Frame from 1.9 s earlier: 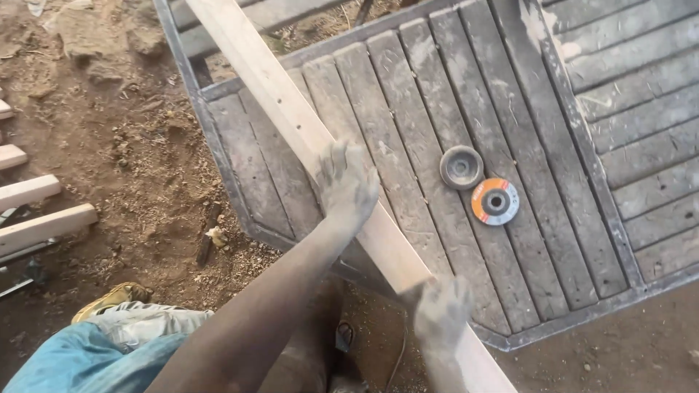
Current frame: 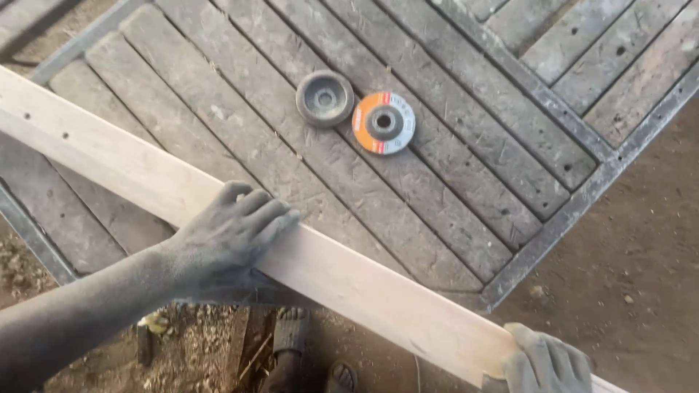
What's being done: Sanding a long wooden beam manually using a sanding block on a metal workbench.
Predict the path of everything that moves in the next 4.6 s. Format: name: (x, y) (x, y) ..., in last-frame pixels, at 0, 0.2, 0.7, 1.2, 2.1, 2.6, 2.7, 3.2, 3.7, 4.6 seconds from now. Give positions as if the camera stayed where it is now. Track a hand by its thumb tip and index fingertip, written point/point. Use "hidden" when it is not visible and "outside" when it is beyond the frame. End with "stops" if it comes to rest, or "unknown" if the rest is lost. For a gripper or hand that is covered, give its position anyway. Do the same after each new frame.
long pale wooden beam: (349, 284) (358, 219) (343, 156) (343, 159) (329, 151) (336, 155) (335, 151) (361, 161) (324, 146) (329, 153)
dark sanding block: hidden (563, 315) (568, 195) (628, 195) (385, 114) (532, 176) (640, 216) (334, 113) (505, 159) (479, 146)
left hand: (280, 298)/(301, 207) (275, 234)/(291, 160) (305, 91)/(285, 101) (284, 81)/(271, 93) (273, 69)/(267, 81) (277, 71)/(265, 85) (277, 69)/(265, 84) (267, 61)/(257, 78) (276, 54)/(267, 74) (272, 58)/(261, 75)

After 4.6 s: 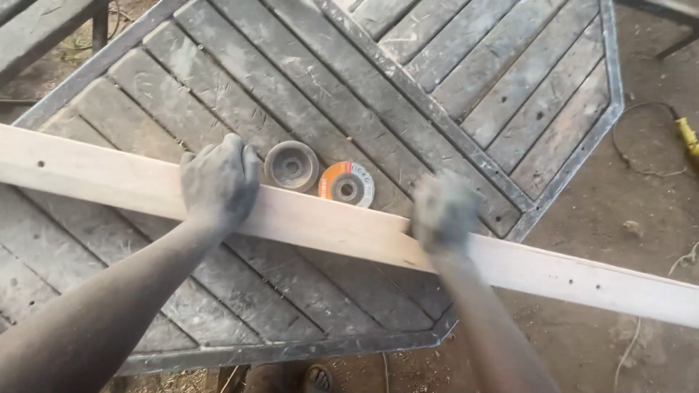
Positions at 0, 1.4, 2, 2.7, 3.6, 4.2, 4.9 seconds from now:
long pale wooden beam: (311, 222) (310, 213) (312, 219) (295, 212) (244, 216) (184, 191) (178, 182)
dark sanding block: (437, 222) (373, 221) (463, 252) (355, 219) (291, 218) (268, 213) (309, 234)
left hand: (255, 144)/(246, 154) (251, 148)/(245, 153) (247, 144)/(245, 159) (261, 151)/(249, 159) (230, 230)/(233, 194) (167, 146)/(158, 148) (212, 140)/(205, 155)
right hand: (426, 167)/(429, 187) (363, 188)/(373, 187) (451, 233)/(455, 223) (330, 174)/(339, 180) (282, 169)/(295, 184) (247, 173)/(257, 179) (290, 196)/(304, 206)

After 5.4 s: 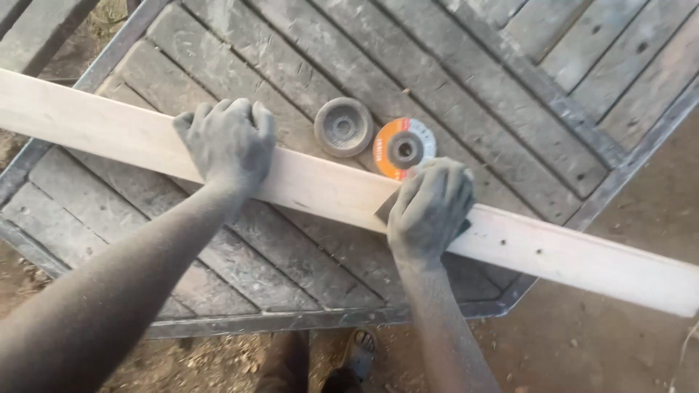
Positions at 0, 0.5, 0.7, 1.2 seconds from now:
long pale wooden beam: (229, 164) (239, 166) (243, 164) (245, 161)
dark sanding block: (423, 215) (385, 202) (493, 225) (445, 215)
right hand: (420, 166)/(425, 180) (379, 162)/(387, 169) (494, 181)/(502, 183) (438, 174)/(439, 188)

